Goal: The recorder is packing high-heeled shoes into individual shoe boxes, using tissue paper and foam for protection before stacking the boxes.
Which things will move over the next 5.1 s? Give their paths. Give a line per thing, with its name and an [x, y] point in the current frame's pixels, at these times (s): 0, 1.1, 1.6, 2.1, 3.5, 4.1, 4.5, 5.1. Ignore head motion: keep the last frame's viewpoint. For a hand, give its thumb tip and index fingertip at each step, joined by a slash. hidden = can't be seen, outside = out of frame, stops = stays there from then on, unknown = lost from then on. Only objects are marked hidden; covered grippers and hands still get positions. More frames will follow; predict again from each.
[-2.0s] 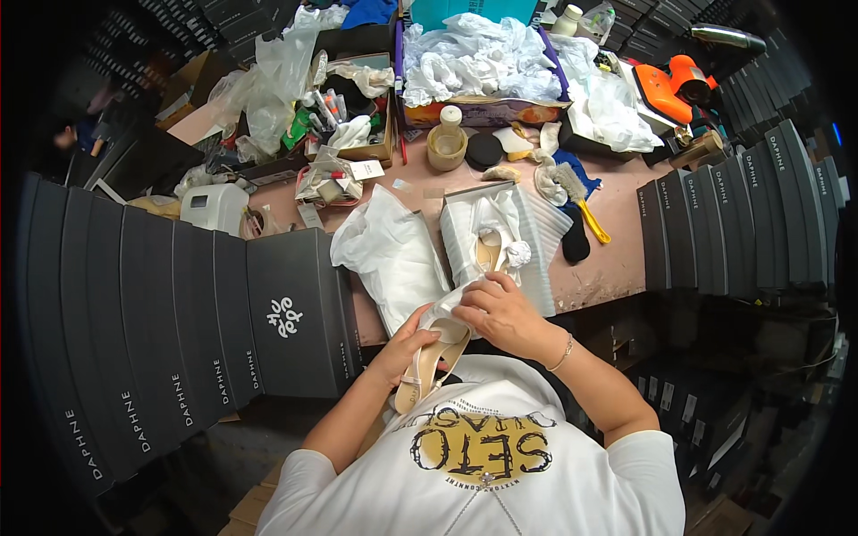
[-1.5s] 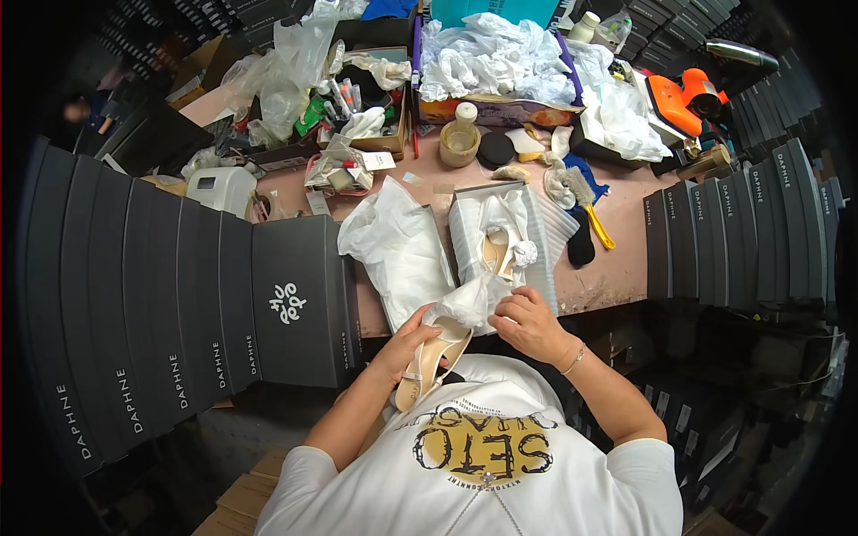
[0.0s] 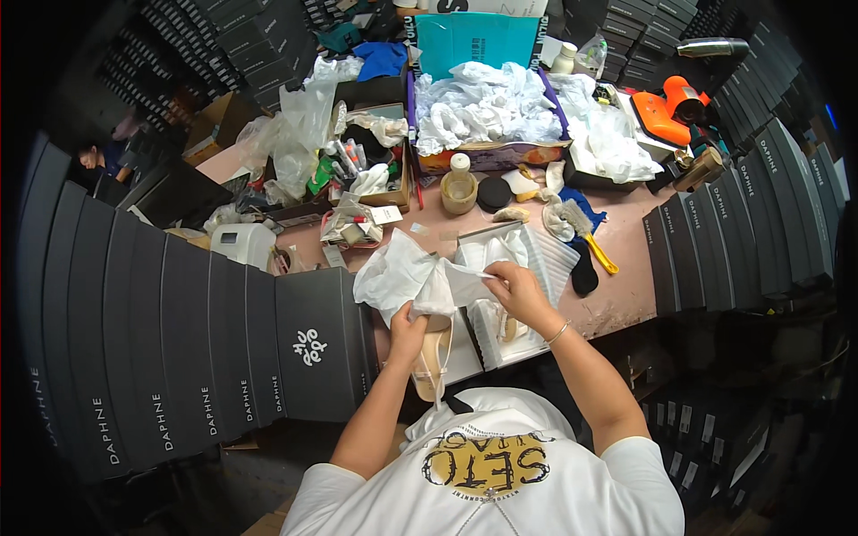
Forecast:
white slingback high-heeled shoe: [432, 338] [480, 338] [426, 362] [449, 359] [432, 320] [430, 319] [438, 317] [452, 319]
small white tissue sheet: [440, 285] [474, 295] [413, 307] [438, 309] [413, 288] [409, 296] [410, 299] hidden
left hand: [426, 313]/[425, 302] [477, 314]/[469, 292] [411, 326]/[408, 309] [442, 330]/[435, 306] [419, 309]/[404, 294] [431, 344]/[433, 321] [432, 336]/[434, 316] [445, 331]/[448, 303]
right hand: [486, 281]/[488, 277] [474, 350]/[472, 343] [534, 280]/[542, 262] [524, 300]/[525, 284] [532, 286]/[527, 269] [521, 314]/[516, 304] [511, 308]/[501, 300] [515, 311]/[512, 300]

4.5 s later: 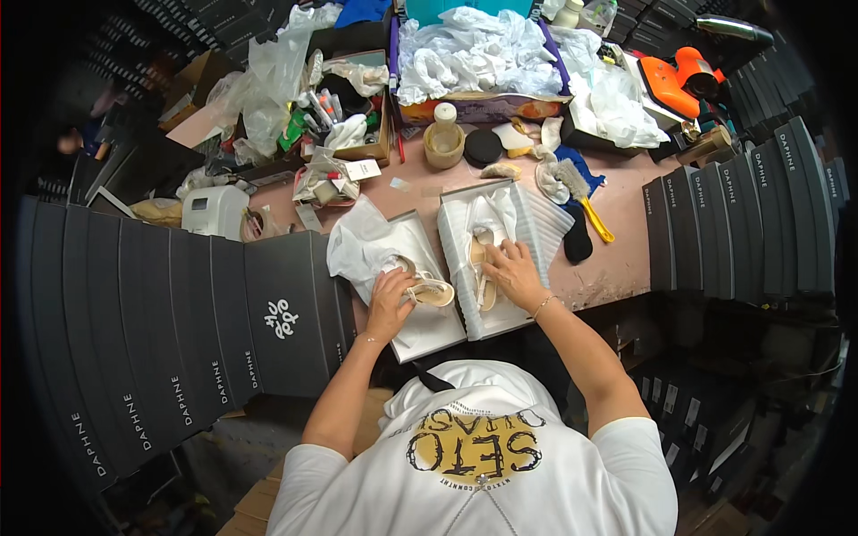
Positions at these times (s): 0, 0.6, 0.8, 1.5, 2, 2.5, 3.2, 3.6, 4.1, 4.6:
white slingback high-heeled shoe: [418, 281] [431, 290] [433, 307] [429, 301] [423, 300] [428, 306] [427, 309] [453, 304] [482, 291] [496, 289]
white slingback high-heeled shoe: [484, 260] [490, 274] [479, 306] [484, 298] [478, 300] [478, 304] [478, 306] [563, 280] [605, 237] [605, 237]
white tissue shoe bag: [369, 244] [369, 244] [369, 244] [369, 244] [369, 244] [369, 244] [369, 244] [369, 244] [369, 244] [386, 261]
small white tissue sheet: [389, 261] hidden hidden hidden hidden hidden hidden hidden [431, 279] hidden
left hand: [412, 301]/[414, 280] [423, 303]/[427, 272] [422, 317]/[426, 289] [406, 264]/[436, 265] [399, 267]/[431, 268] [406, 277]/[436, 276] [404, 276]/[436, 278] [446, 286]/[461, 271] [493, 317]/[499, 295] [360, 268]/[345, 255]
right hand: [497, 273]/[487, 264] [501, 286]/[498, 271] [487, 311]/[479, 289] [492, 254]/[462, 267] [483, 275]/[459, 274] [507, 249]/[457, 275] [490, 265]/[459, 279] [564, 259]/[561, 252] [549, 301]/[540, 243] [519, 328]/[502, 305]

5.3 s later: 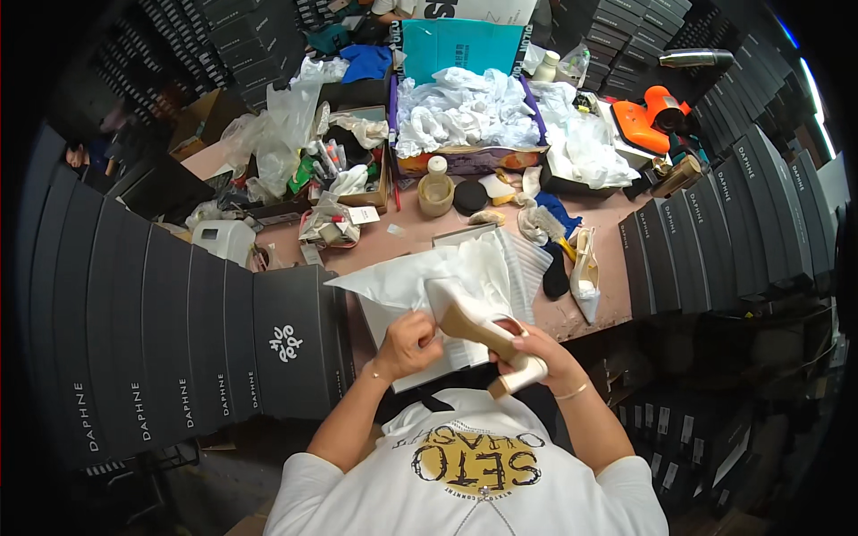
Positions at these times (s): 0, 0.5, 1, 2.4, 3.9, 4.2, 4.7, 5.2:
white slingback high-heeled shoe: [480, 328] [431, 353] [466, 305] [573, 322] [485, 322] [485, 322] hidden hidden
white slingback high-heeled shoe: [585, 276] [585, 276] [585, 276] [585, 276] [606, 283] [557, 298] [444, 323] [463, 320]
white tissue shoe bag: [399, 288] [377, 306] [458, 296] [573, 322] [485, 322] [485, 322] hidden hidden
white tissue shoe bag: [480, 271] [480, 271] hidden [487, 281] [438, 251] [405, 270] [391, 282] [416, 294]
left hand: [430, 330]/[417, 336] [381, 329]/[378, 321] [465, 370]/[476, 357] [475, 255]/[473, 254] [420, 293]/[424, 284] [393, 293]/[397, 280] [382, 327]/[377, 314] [455, 345]/[459, 330]
right hand: [516, 341]/[487, 328] [457, 367]/[441, 354] [473, 296]/[454, 287] [571, 333]/[560, 319] [589, 301]/[604, 289] [584, 335]/[564, 301] [474, 317]/[450, 310] [486, 313]/[470, 303]

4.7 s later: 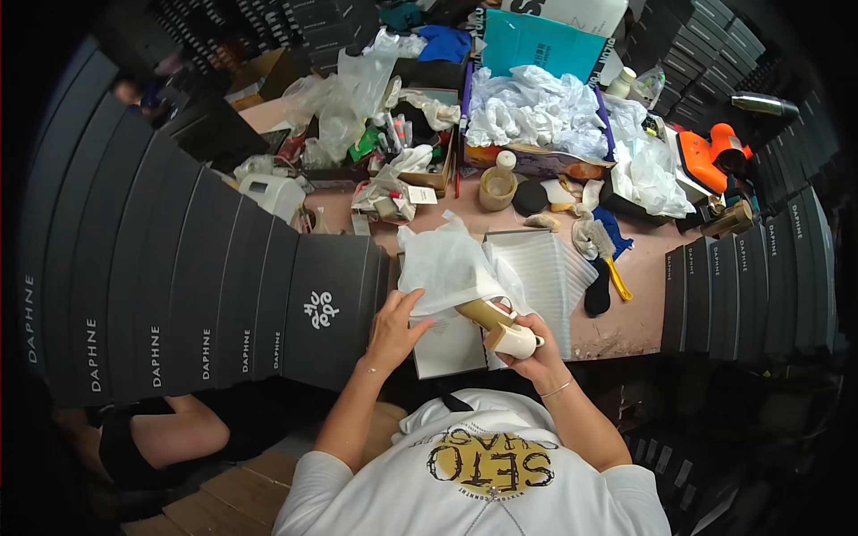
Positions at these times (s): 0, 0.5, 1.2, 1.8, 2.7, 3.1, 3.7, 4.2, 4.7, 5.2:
white slingback high-heeled shoe: hidden hidden [517, 310] [566, 277] [545, 286] [542, 286] [537, 285] [547, 309] stops
white slingback high-heeled shoe: [493, 319] [513, 320] [650, 325] [650, 325] [650, 325] [650, 325] [650, 325] [650, 325] [662, 329] [647, 321]
white tissue shoe bag: hidden hidden [517, 310] [549, 290] [528, 278] [531, 282] [537, 287] [547, 309] stops
white tissue shoe bag: [450, 268] [473, 284] [654, 325] [654, 325] [654, 325] [654, 325] [654, 325] [654, 325] [673, 328] [659, 324]
ribbed white foam sheet: [543, 281] [543, 281] [543, 281] [534, 291] [553, 290] [596, 273] [493, 281] [560, 285] [575, 290] [591, 276]
left hand: [426, 310]/[424, 296] [500, 342]/[508, 329] [506, 323]/[523, 310] [475, 325]/[475, 322] [549, 363]/[549, 352] [595, 355]/[592, 348] [475, 353]/[474, 345] [523, 334]/[522, 318] [520, 334]/[519, 318] [578, 292]/[589, 315]
right hand: [519, 318]/[496, 307] [532, 317]/[517, 303] [579, 333]/[586, 318] [561, 318]/[568, 296] [544, 322]/[543, 304] [606, 317]/[599, 307] [533, 326]/[535, 305] [571, 315]/[576, 311] [658, 347]/[686, 317] [644, 356]/[630, 323]

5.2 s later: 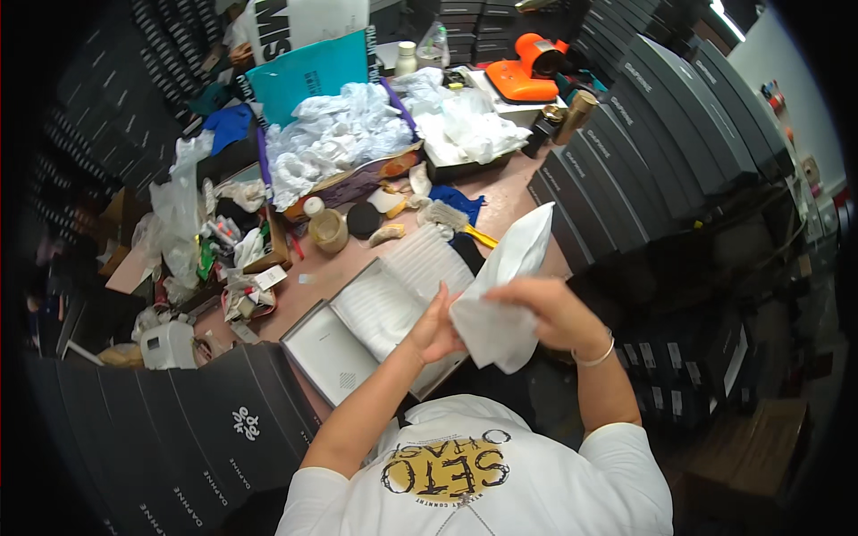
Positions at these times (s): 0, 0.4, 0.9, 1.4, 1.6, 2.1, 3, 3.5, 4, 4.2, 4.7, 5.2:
white slingback high-heeled shoe: [509, 284] [417, 362] [395, 313] hidden hidden hidden hidden hidden hidden hidden hidden hidden
white tissue shoe bag: [507, 292] [412, 366] [393, 312] hidden hidden hidden hidden hidden hidden hidden hidden hidden
ribbed white foam sheet: [416, 279] [416, 279] [416, 279] [363, 332] [366, 330] hidden hidden hidden hidden hidden hidden hidden
dark grey shoe box base: [399, 328] [399, 328] [399, 328] [399, 328] [399, 328] [402, 330] [735, 139] [729, 124] [760, 102] [763, 103] hidden hidden
dark grey shoe box lid with white logo: [332, 359] [332, 359] [332, 359] [321, 362] [304, 361] [394, 328] [756, 111] [740, 103] [766, 83] [774, 82] hidden hidden
left hand: [443, 286]/[472, 296] [382, 380]/[376, 326] [398, 348]/[384, 335] [366, 377]/[359, 375] [329, 402]/[333, 400] [388, 355]/[386, 351] [739, 167]/[692, 106] [616, 309]/[612, 282] [506, 308]/[505, 294] [469, 320]/[469, 310] [334, 397]/[330, 387] [283, 486]/[270, 483]
right hand: [529, 316]/[487, 299] [483, 371]/[461, 353] [448, 346]/[446, 335] [409, 353]/[388, 310] [403, 360]/[380, 322] [413, 309]/[425, 298] [793, 192]/[786, 164] [741, 177]/[785, 140] [816, 138]/[818, 131] unknown

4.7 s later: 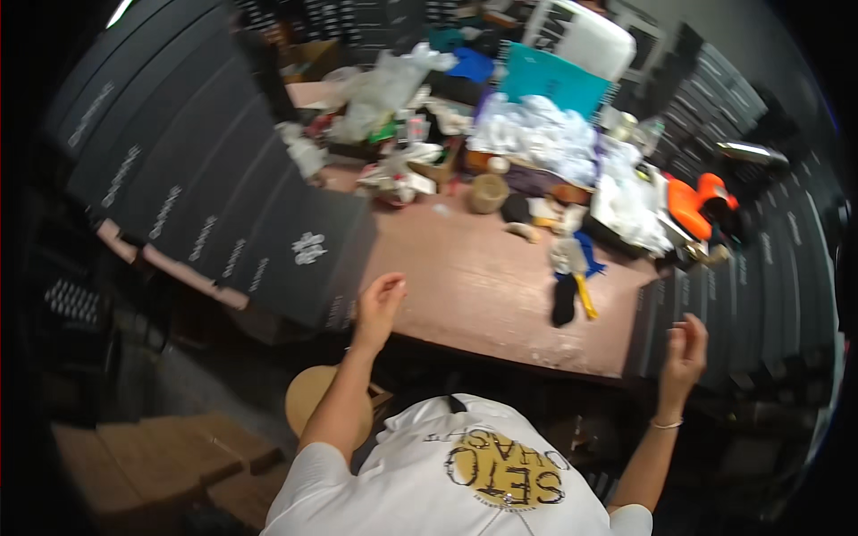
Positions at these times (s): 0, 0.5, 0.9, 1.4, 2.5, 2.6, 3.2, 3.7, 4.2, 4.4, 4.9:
dark grey shoe box base: [323, 257] [323, 260] [471, 305] [470, 290] stops
dark grey shoe box lid with white logo: [311, 248] [318, 250] [469, 299] [436, 229] [347, 234] stops
shoe wrapped in white tissue bag: hidden hidden hidden [488, 273] [529, 254] [562, 254] [532, 281] stops
ribbed white foam sheet: hidden hidden hidden [485, 224] [485, 224] [485, 224] [481, 255] [409, 231] [390, 240] stops
shoe wrapped in white tissue bag: hidden hidden hidden hidden hidden hidden hidden [465, 275] [465, 289] [465, 285] [447, 264]
left hand: [402, 287]/[404, 280] [285, 314]/[275, 304] [446, 317]/[443, 322] [420, 276]/[410, 269] [455, 357]/[449, 338] [464, 353]/[458, 333] [458, 338]/[458, 327] [468, 321]/[461, 293] [457, 326]/[461, 319] [455, 321]/[461, 317] [422, 282]/[425, 271]
right hand: [674, 335]/[681, 319] [335, 279]/[361, 266] [495, 317]/[499, 320] [540, 298]/[536, 296] [537, 269]/[549, 229] [563, 274]/[577, 235] [504, 337]/[516, 330] [392, 331]/[383, 309] [477, 323]/[483, 316] [475, 314]/[480, 315] [443, 235]/[441, 239]

